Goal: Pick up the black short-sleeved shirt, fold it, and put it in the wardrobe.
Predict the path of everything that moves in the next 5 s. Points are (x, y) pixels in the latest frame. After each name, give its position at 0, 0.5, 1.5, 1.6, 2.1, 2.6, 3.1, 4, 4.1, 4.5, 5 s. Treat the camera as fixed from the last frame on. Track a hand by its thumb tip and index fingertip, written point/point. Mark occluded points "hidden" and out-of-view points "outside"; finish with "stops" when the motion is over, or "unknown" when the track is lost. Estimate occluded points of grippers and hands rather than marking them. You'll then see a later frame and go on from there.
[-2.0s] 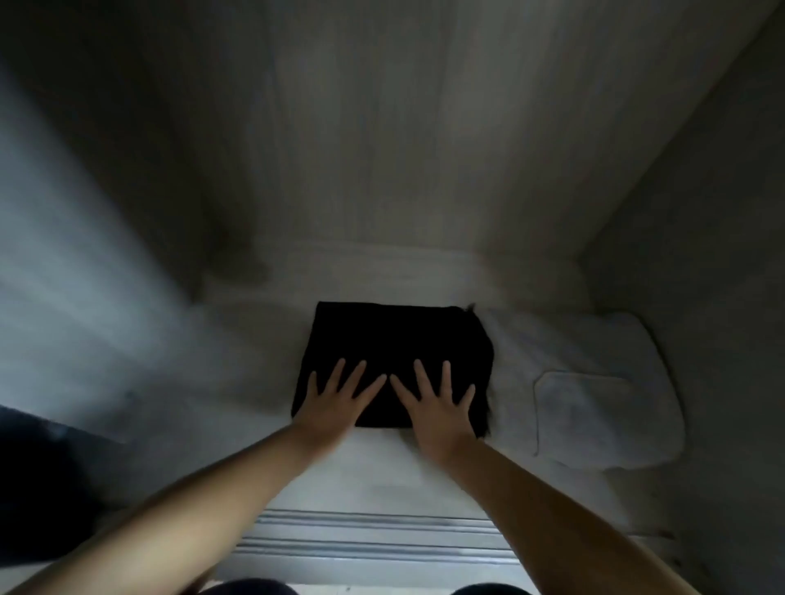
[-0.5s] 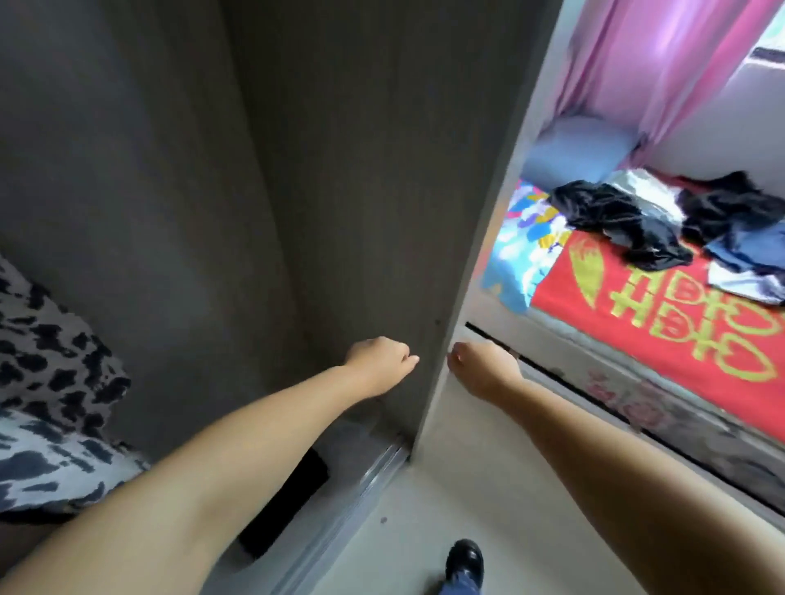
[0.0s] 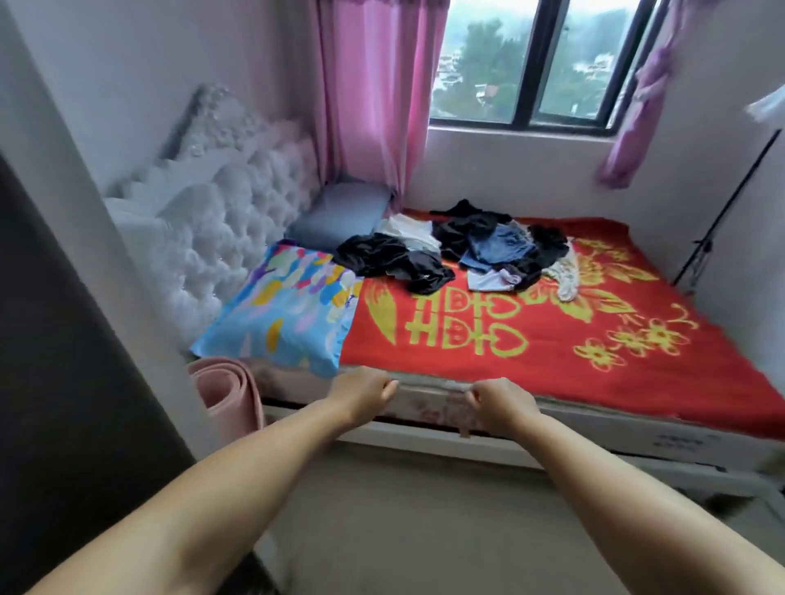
black jersey shirt with white sleeves: (503, 277) (503, 277) (503, 277) (503, 277) (503, 277) (506, 276) (520, 240) (531, 198) (539, 190) (559, 187) (573, 210)
left hand: (397, 381)/(381, 400) (491, 315)/(476, 325) (518, 272)/(513, 274) (521, 279)/(518, 280) (509, 300)/(508, 291) (506, 285)/(508, 286) (512, 232)/(517, 233) (534, 129)/(550, 125) (552, 128)/(564, 126) (558, 146)/(566, 139) (529, 153)/(537, 153)
right hand: (472, 390)/(483, 414) (549, 333)/(558, 350) (562, 292)/(564, 301) (560, 295)/(563, 304) (542, 320)/(540, 317) (543, 324)/(539, 318) (541, 272)/(540, 264) (551, 155)/(540, 158) (551, 149)/(545, 153) (570, 121)/(567, 121) (613, 148)/(622, 151)

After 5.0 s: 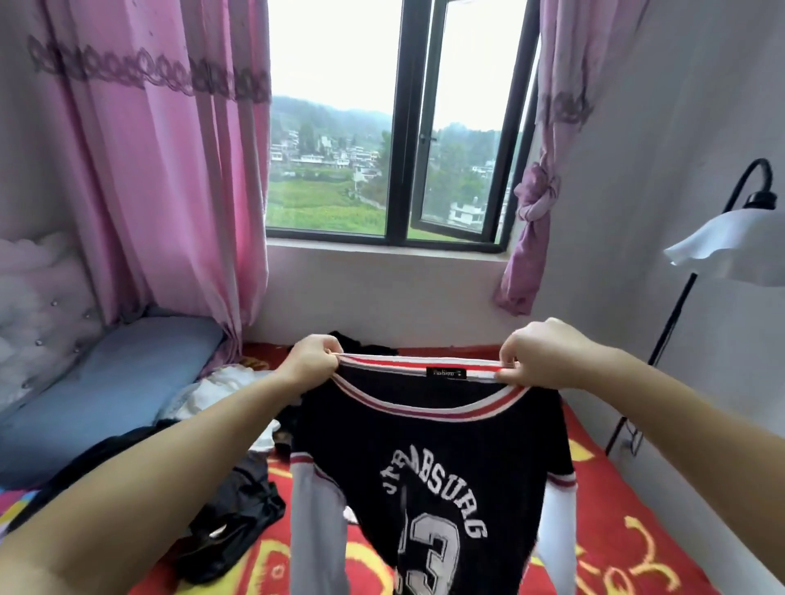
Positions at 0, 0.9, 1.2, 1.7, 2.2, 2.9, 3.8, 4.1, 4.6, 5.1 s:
black jersey shirt with white sleeves: (432, 491) (370, 470) (395, 472) (410, 460) (399, 455) (366, 486) (381, 583) outside outside outside
left hand: (330, 359)/(342, 365) (300, 333)/(292, 347) (348, 310)/(353, 332) (417, 316)/(425, 322) (422, 325)/(417, 323) (332, 341)/(326, 343) outside outside outside outside
right hand: (488, 371)/(509, 373) (488, 381)/(490, 377) (470, 313)/(475, 337) (422, 347)/(405, 318) (435, 407)/(426, 373) (485, 464)/(507, 474) outside outside outside outside

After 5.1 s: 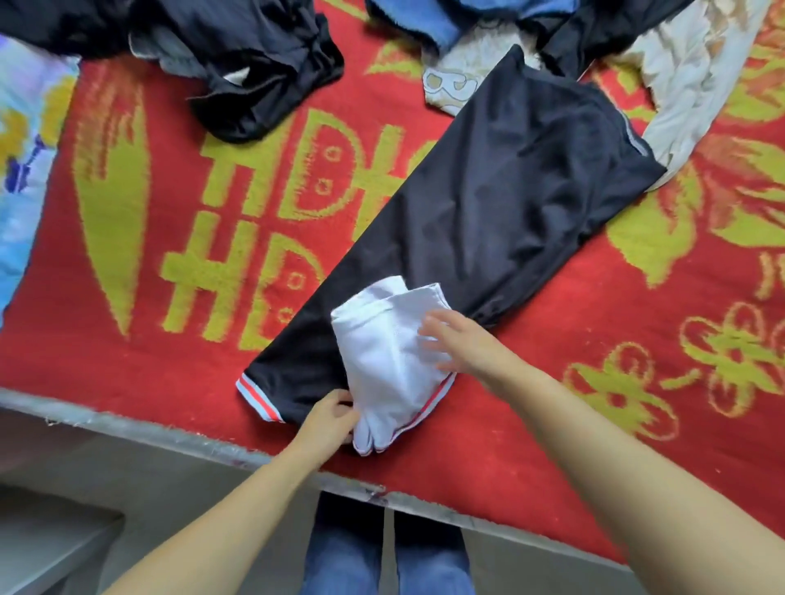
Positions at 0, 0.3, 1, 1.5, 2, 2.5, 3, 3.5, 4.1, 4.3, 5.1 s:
black jersey shirt with white sleeves: (448, 258) (455, 249) (467, 256) (464, 277) (464, 268) (444, 314) (453, 262) (456, 263) (456, 244) (460, 237) (469, 141)
left hand: (362, 411)/(366, 404) (250, 377)/(303, 332) (313, 349)/(321, 364) (352, 286)/(348, 299) (339, 376)/(403, 330) (362, 432)/(421, 408) (382, 245)/(376, 229) (371, 326)/(428, 288) (391, 200)/(397, 196) (431, 234)/(430, 183) (373, 167)/(441, 96)
right hand: (418, 323)/(418, 320) (404, 466)/(369, 400) (402, 422)/(364, 381) (485, 359)/(499, 356) (449, 436)/(433, 369) (468, 451)/(428, 413) (517, 270)/(516, 241) (481, 364)/(461, 309) (522, 197)/(513, 175) (478, 267)/(471, 209) (533, 184)/(499, 106)

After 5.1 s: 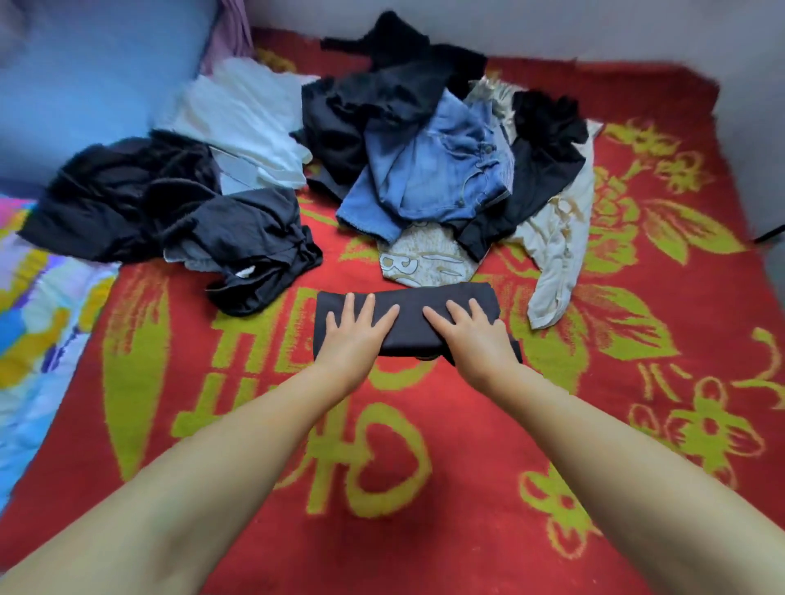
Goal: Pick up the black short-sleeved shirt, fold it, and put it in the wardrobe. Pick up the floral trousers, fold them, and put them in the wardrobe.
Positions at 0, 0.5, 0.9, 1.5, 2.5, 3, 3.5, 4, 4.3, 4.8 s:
black jersey shirt with white sleeves: (413, 321) (76, 466) hidden hidden outside outside outside outside outside hidden
left hand: (352, 342)/(392, 296) outside/(34, 411) unknown
right hand: (459, 345)/(429, 299) (237, 406)/(109, 373) unknown

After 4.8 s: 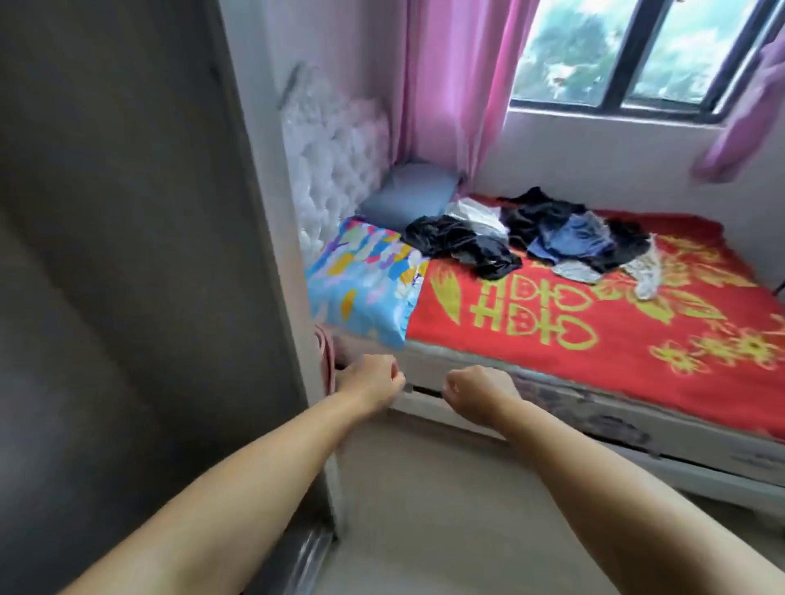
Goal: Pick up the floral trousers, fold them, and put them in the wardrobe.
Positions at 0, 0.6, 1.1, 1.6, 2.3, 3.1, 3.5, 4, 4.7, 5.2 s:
beige patterned garment: (575, 271) (575, 271) (575, 271) (575, 271) (575, 271) (600, 251) (633, 221) (673, 178) (671, 139) (675, 178)
left hand: (399, 370)/(394, 377) (548, 285)/(540, 296) (562, 231)/(557, 239) (590, 262)/(588, 269) (577, 293)/(581, 283) (596, 265)/(598, 270) (651, 203)/(645, 210) (687, 156)/(678, 149) (673, 89)/(683, 92) (670, 97)/(667, 106)
right hand: (444, 380)/(451, 387) (647, 303)/(663, 317) (631, 254)/(638, 263) (660, 283)/(661, 292) (611, 312)/(613, 308) (614, 307)/(624, 297) (647, 232)/(646, 230) (733, 93)/(723, 96) (701, 151)/(694, 154) (707, 115)/(702, 114)

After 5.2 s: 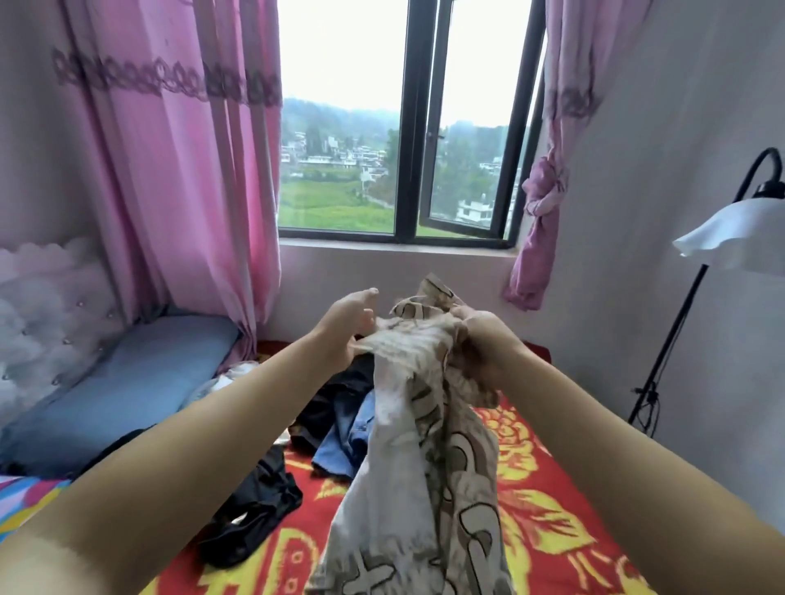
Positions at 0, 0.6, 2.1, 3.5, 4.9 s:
beige patterned garment: (423, 448) (442, 452) (461, 426) (381, 425) (398, 385)
left hand: (378, 291)/(383, 300) (432, 292)/(443, 292) (341, 326)/(348, 327) (365, 281)/(340, 291) (349, 232)/(345, 244)
right hand: (445, 321)/(434, 324) (462, 295)/(441, 311) (455, 293)/(451, 311) (508, 345)/(507, 354) (461, 253)/(455, 255)

